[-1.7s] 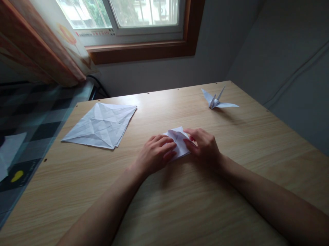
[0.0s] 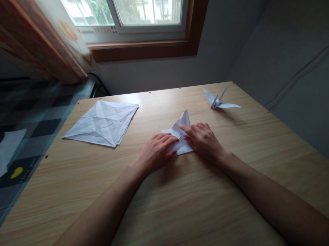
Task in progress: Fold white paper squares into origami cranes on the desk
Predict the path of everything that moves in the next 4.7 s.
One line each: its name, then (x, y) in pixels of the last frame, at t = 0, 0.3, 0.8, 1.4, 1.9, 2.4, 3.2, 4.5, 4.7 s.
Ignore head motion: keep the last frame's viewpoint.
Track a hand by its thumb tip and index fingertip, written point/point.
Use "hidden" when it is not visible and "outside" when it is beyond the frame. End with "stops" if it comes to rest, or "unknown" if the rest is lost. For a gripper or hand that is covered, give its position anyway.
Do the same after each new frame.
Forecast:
left hand: (175, 150)/(179, 142) (173, 150)/(180, 146) (173, 151)/(181, 148) (174, 151)/(181, 148) (174, 151)/(182, 148) (174, 151)/(181, 148) (172, 147)/(176, 138) (178, 153)/(174, 140) (182, 161)/(174, 140)
right hand: (186, 136)/(180, 127) (186, 140)/(193, 114) (184, 135)/(187, 116) (191, 125)/(188, 127) (188, 121)/(186, 120) (188, 102)/(187, 105) (184, 133)/(186, 134) (177, 163)/(182, 142) (182, 148)/(187, 135)

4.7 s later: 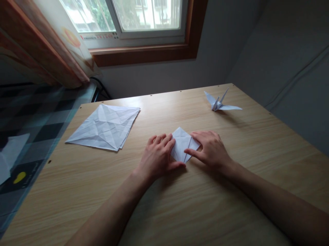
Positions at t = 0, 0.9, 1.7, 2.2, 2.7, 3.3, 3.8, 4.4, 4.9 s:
left hand: (184, 164)/(176, 142) (183, 164)/(175, 132) (180, 153)/(177, 144) (182, 163)/(174, 139) (183, 162)/(174, 145) (171, 146)/(171, 145) (177, 153)/(175, 150) (172, 159)/(178, 148) (174, 158)/(178, 149)
right hand: (185, 151)/(189, 137) (181, 149)/(183, 131) (183, 145)/(179, 142) (190, 148)/(189, 132) (190, 151)/(188, 149) (188, 147)/(187, 148) (184, 164)/(179, 165) (202, 143)/(189, 139) (195, 146)/(188, 148)

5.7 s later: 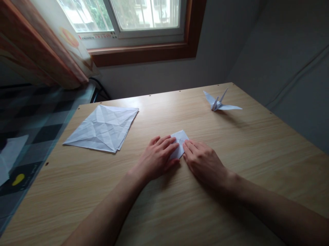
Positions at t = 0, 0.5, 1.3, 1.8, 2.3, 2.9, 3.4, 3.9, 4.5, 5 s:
partly folded white origami paper: (179, 145) (179, 145) (181, 147) (180, 148) (178, 148) (176, 138) (177, 141) (172, 140) (176, 138) (176, 139)
left hand: (177, 160)/(179, 147) (180, 160)/(174, 137) (180, 164)/(174, 148) (179, 165)/(167, 159) (181, 164)/(172, 153) (174, 151)/(169, 149) (171, 151)/(172, 156) (167, 148)/(165, 153) (171, 156)/(174, 152) (168, 150)/(166, 149)
right hand: (187, 153)/(182, 145) (184, 155)/(180, 137) (195, 146)/(187, 149) (197, 157)/(184, 142) (191, 144)/(185, 146) (184, 145)/(190, 151) (178, 154)/(172, 151) (174, 162)/(172, 149) (182, 151)/(178, 151) (187, 150)/(181, 152)

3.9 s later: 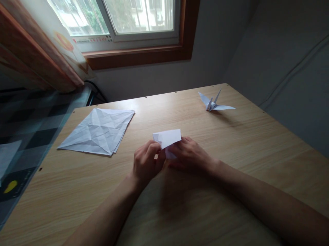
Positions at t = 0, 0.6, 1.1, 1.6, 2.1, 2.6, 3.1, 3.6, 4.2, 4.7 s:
partly folded white origami paper: (168, 141) (172, 140) (172, 141) (170, 141) (169, 140) (171, 140) (175, 137) (180, 137) (182, 137) (184, 139)
left hand: (163, 150)/(161, 154) (167, 157)/(170, 153) (164, 151)/(162, 151) (166, 149)/(165, 150) (161, 143)/(155, 123) (165, 148)/(164, 149) (171, 153)/(171, 153) (170, 156)/(173, 158) (173, 160)/(179, 157) (178, 173)/(185, 160)
right hand: (170, 163)/(168, 150) (178, 152)/(175, 152) (183, 151)/(177, 153) (179, 151)/(179, 152) (181, 152)/(172, 154) (176, 158)/(169, 154) (184, 148)/(177, 148) (183, 144)/(185, 144) (184, 137)/(197, 111) (187, 130)/(185, 126)

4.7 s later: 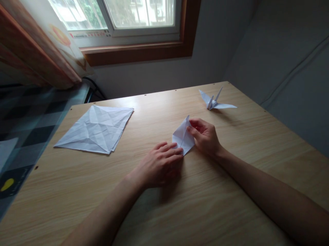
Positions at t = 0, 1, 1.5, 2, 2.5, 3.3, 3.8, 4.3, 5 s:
partly folded white origami paper: (184, 138) (186, 141) (187, 140) (187, 140) (187, 157) (203, 179) (202, 190) (205, 184) (206, 185)
left hand: (177, 173)/(185, 160) (177, 175)/(187, 162) (177, 174)/(187, 162) (176, 174)/(187, 162) (178, 160)/(179, 148) (170, 155)/(167, 153) (172, 158)/(170, 157) stops
right hand: (187, 129)/(185, 125) (190, 122)/(192, 121) (200, 112)/(194, 121) (195, 119)/(195, 124) (181, 133)/(183, 131) (175, 162)/(179, 148) (174, 168)/(177, 156) (174, 159)/(175, 159) (177, 160)/(182, 162)

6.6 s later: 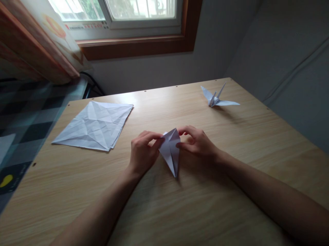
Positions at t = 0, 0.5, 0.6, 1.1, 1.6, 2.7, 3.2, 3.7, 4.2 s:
partly folded white origami paper: (171, 150) (170, 150) (170, 149) (172, 149) (175, 149) (172, 150) (176, 150) (176, 142) (172, 138)
left hand: (164, 140)/(166, 141) (165, 151)/(165, 149) (170, 157)/(166, 149) (173, 169)/(171, 140) (172, 159)/(169, 144) (166, 148)/(160, 144) (162, 143)/(164, 144) (160, 144)/(164, 145) (169, 150)/(172, 144)
right hand: (177, 144)/(176, 138) (175, 153)/(174, 147) (171, 164)/(172, 144) (170, 179)/(175, 138) (186, 177)/(177, 140) (177, 147)/(180, 143) (184, 141)/(181, 139) (188, 142)/(183, 147) (181, 139)/(179, 136)

